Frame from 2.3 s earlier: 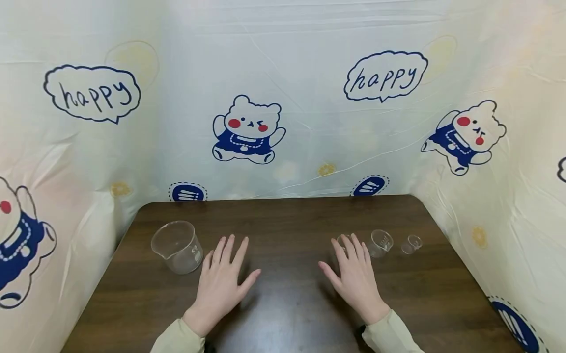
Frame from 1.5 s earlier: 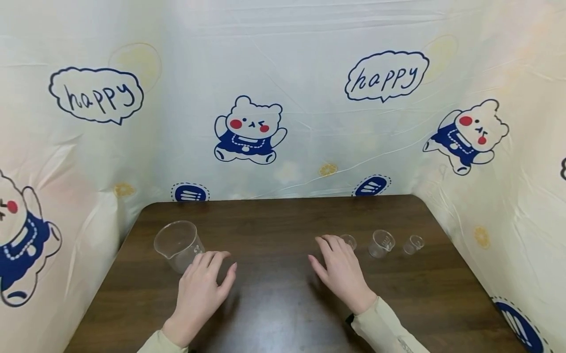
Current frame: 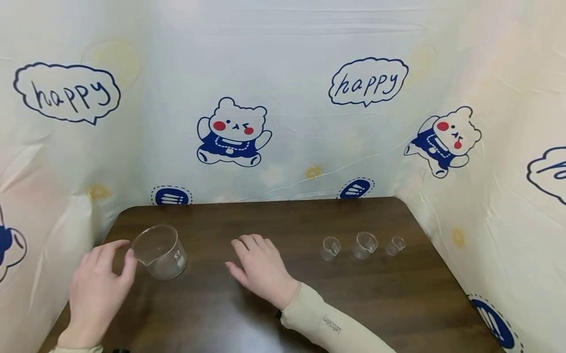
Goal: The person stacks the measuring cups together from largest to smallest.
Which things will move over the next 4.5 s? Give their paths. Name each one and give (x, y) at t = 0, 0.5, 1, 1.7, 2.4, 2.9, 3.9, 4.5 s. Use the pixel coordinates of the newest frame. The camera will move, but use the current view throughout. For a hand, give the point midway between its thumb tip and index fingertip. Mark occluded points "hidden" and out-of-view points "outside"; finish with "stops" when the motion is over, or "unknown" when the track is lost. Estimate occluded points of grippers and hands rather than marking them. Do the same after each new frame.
large glass beaker: (160, 253) (160, 253) (160, 253) (160, 253) (161, 254) (160, 255) (181, 253) (202, 255)
left hand: (117, 249) (117, 255) (126, 257) (130, 258) (137, 254) (139, 253) (160, 251) (184, 253)
right hand: (221, 253) (206, 247) (191, 247) (173, 250) (161, 252) (160, 251) (181, 248) (203, 250)

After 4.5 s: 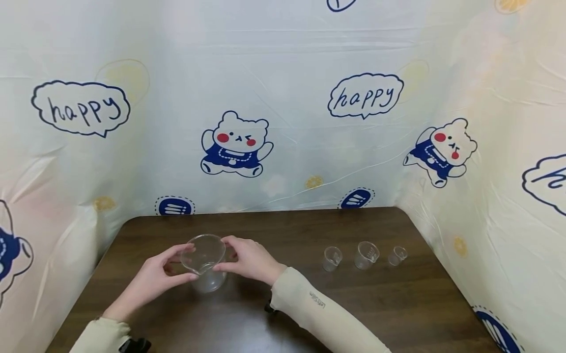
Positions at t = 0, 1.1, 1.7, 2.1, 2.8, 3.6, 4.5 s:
large glass beaker: (205, 263) (248, 265) (265, 265) (274, 265) stops
left hand: (187, 261) (231, 262) (250, 262) (259, 262) (263, 260) (267, 262) (267, 263)
right hand: (206, 258) (248, 259) (268, 258) (276, 258) (276, 259) (277, 259) (310, 248)

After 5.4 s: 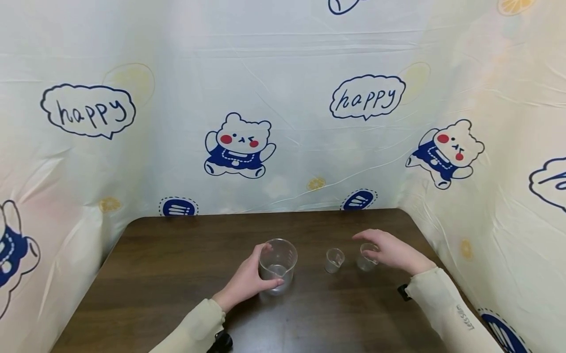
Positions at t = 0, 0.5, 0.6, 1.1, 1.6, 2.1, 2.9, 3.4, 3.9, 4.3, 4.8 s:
medium glass beaker: (368, 258) (368, 258) (368, 258) (368, 258) (368, 258) (369, 255) (373, 253) (370, 251) (357, 248) (344, 248) (326, 246)
right hand: (351, 245) (364, 247) (364, 249) (363, 250) (361, 253) (361, 255) (365, 254) (362, 251) (348, 244) (336, 243) (320, 241)

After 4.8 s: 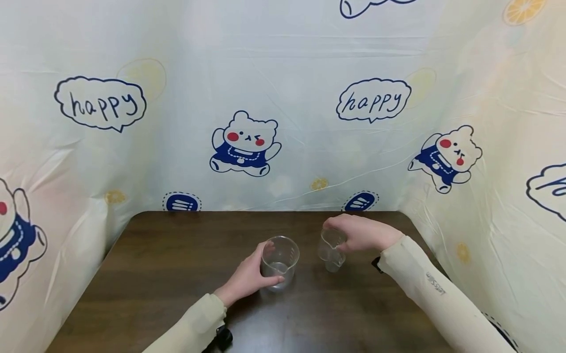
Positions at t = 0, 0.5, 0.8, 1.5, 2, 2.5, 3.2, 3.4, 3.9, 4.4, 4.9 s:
medium glass beaker: (332, 244) (321, 240) (314, 237) (297, 236) (288, 244) (283, 252) (280, 257) (279, 257) (280, 258) stops
right hand: (322, 240) (311, 236) (305, 233) (288, 233) (278, 242) (273, 252) (271, 257) (271, 258) (269, 256) (270, 258) (268, 262)

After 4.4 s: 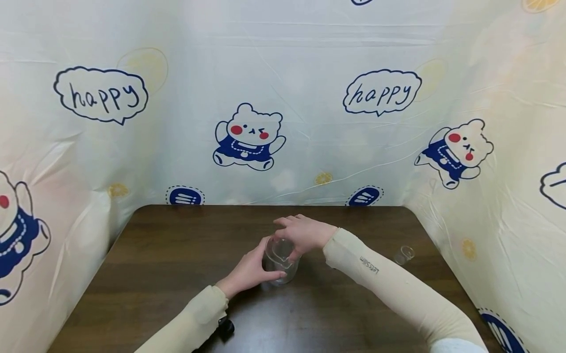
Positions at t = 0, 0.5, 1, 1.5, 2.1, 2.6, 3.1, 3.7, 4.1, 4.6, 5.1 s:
right hand: (274, 253) (272, 257) (273, 257) (271, 256) (275, 246) (294, 236) (313, 237) (334, 240) (336, 247) (333, 249) (333, 253)

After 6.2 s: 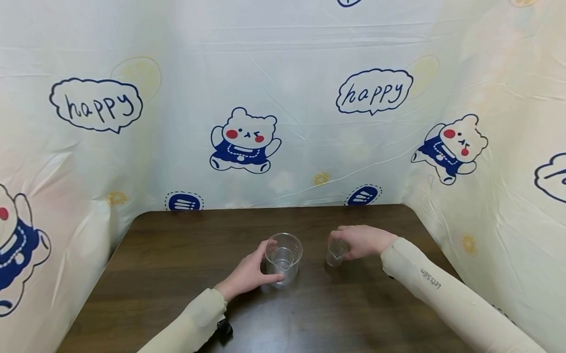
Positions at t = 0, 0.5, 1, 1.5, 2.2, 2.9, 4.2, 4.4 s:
small glass beaker: (336, 252) (334, 243) (330, 238) (322, 235) (304, 236) (289, 243) (283, 252) (283, 253)
right hand: (330, 253) (329, 243) (324, 237) (315, 234) (297, 235) (282, 243) (274, 254) (275, 255)

